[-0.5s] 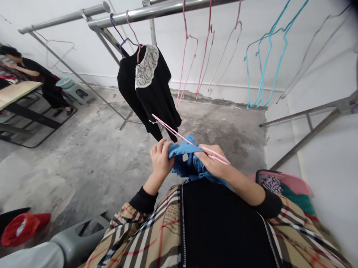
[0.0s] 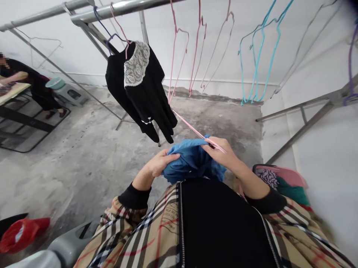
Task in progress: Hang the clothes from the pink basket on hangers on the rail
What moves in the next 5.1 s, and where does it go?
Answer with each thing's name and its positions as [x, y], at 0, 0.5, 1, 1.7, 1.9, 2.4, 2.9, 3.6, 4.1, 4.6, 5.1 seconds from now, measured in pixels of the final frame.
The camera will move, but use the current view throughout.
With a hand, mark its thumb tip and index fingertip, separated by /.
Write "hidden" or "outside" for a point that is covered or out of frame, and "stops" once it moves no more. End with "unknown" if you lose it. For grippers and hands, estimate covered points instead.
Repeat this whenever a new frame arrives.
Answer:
blue dress: [191, 160] [175, 154] [185, 154] [183, 153] [184, 154] [182, 154] [187, 151] [195, 158] [203, 160] [209, 163] [194, 158]
pink hanger: [200, 134] [230, 166] [204, 154] [211, 138] [214, 142] [182, 140] [182, 140] [186, 145] [202, 145] [199, 144] [197, 143]
left hand: [182, 156]/[183, 157] [169, 139]/[172, 141] [187, 153]/[192, 147] [176, 140]/[182, 133] [176, 143]/[184, 136] [155, 142]/[156, 136] [156, 144]/[157, 139] [162, 136]/[164, 132] [157, 129]/[155, 123] [149, 126]/[151, 130] [139, 120]/[141, 127]
right hand: [202, 144]/[205, 151] [235, 166]/[230, 172] [197, 151]/[200, 160] [194, 158]/[197, 150] [197, 152]/[197, 145] [225, 143]/[221, 138] [230, 148]/[225, 139] [219, 157]/[222, 164] [237, 159]/[227, 159] unknown

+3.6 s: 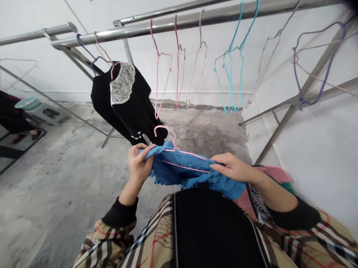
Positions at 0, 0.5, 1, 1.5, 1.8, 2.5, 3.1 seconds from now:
blue dress: [187, 170] [196, 171] [202, 173] [186, 170] [183, 170] [176, 162] [154, 159]
pink hanger: [178, 158] [193, 156] [189, 156] [186, 156] [179, 150] [162, 145] [135, 134]
left hand: [153, 152]/[154, 147] [147, 145]/[144, 138] [139, 142]/[141, 146] [128, 137]/[130, 144] [151, 149]/[148, 151] [173, 160]/[174, 158] [148, 150]/[144, 137]
right hand: [210, 167]/[214, 173] [226, 167]/[217, 168] unknown

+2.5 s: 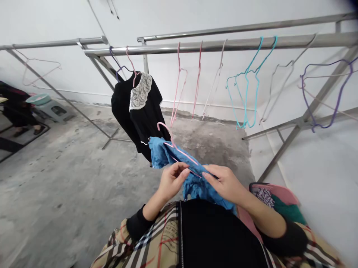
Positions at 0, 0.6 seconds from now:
blue dress: [190, 171] [170, 166]
pink hanger: [177, 153] [154, 140]
left hand: [188, 169]/[187, 167] [166, 156]/[162, 143]
right hand: [203, 173]/[196, 175] [191, 177]/[184, 165]

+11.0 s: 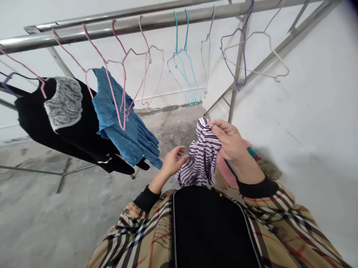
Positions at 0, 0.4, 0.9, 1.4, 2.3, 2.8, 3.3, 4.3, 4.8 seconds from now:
purple and white striped garment: [201, 155] [202, 157] [191, 148] [193, 149] [209, 144] [220, 148] [215, 152] [221, 146] [196, 155]
left hand: [188, 157]/[186, 152] [208, 149]/[200, 139] [184, 127]/[192, 132] [178, 123]/[188, 123] [192, 137]/[191, 136] [200, 152]/[200, 148] [207, 160]/[202, 152] [186, 146]/[184, 148] [185, 137]/[190, 140]
right hand: [210, 128]/[208, 125] [196, 143]/[189, 138] [202, 151]/[199, 145] [211, 142]/[199, 152] [227, 122]/[220, 125] [229, 123]/[223, 127] unknown

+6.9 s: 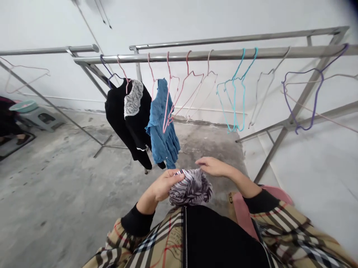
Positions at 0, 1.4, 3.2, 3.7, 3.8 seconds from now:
purple and white striped garment: [190, 187] [170, 179] [216, 174] [208, 169] [207, 170]
pink hanger: [171, 95] [198, 121] [270, 211] hidden hidden
left hand: [187, 176]/[189, 181] [165, 158]/[168, 158] [214, 166]/[213, 158] [209, 164]/[207, 154] [209, 165]/[207, 155]
right hand: [201, 164]/[194, 164] [227, 190]/[220, 192] [281, 214]/[271, 218] unknown

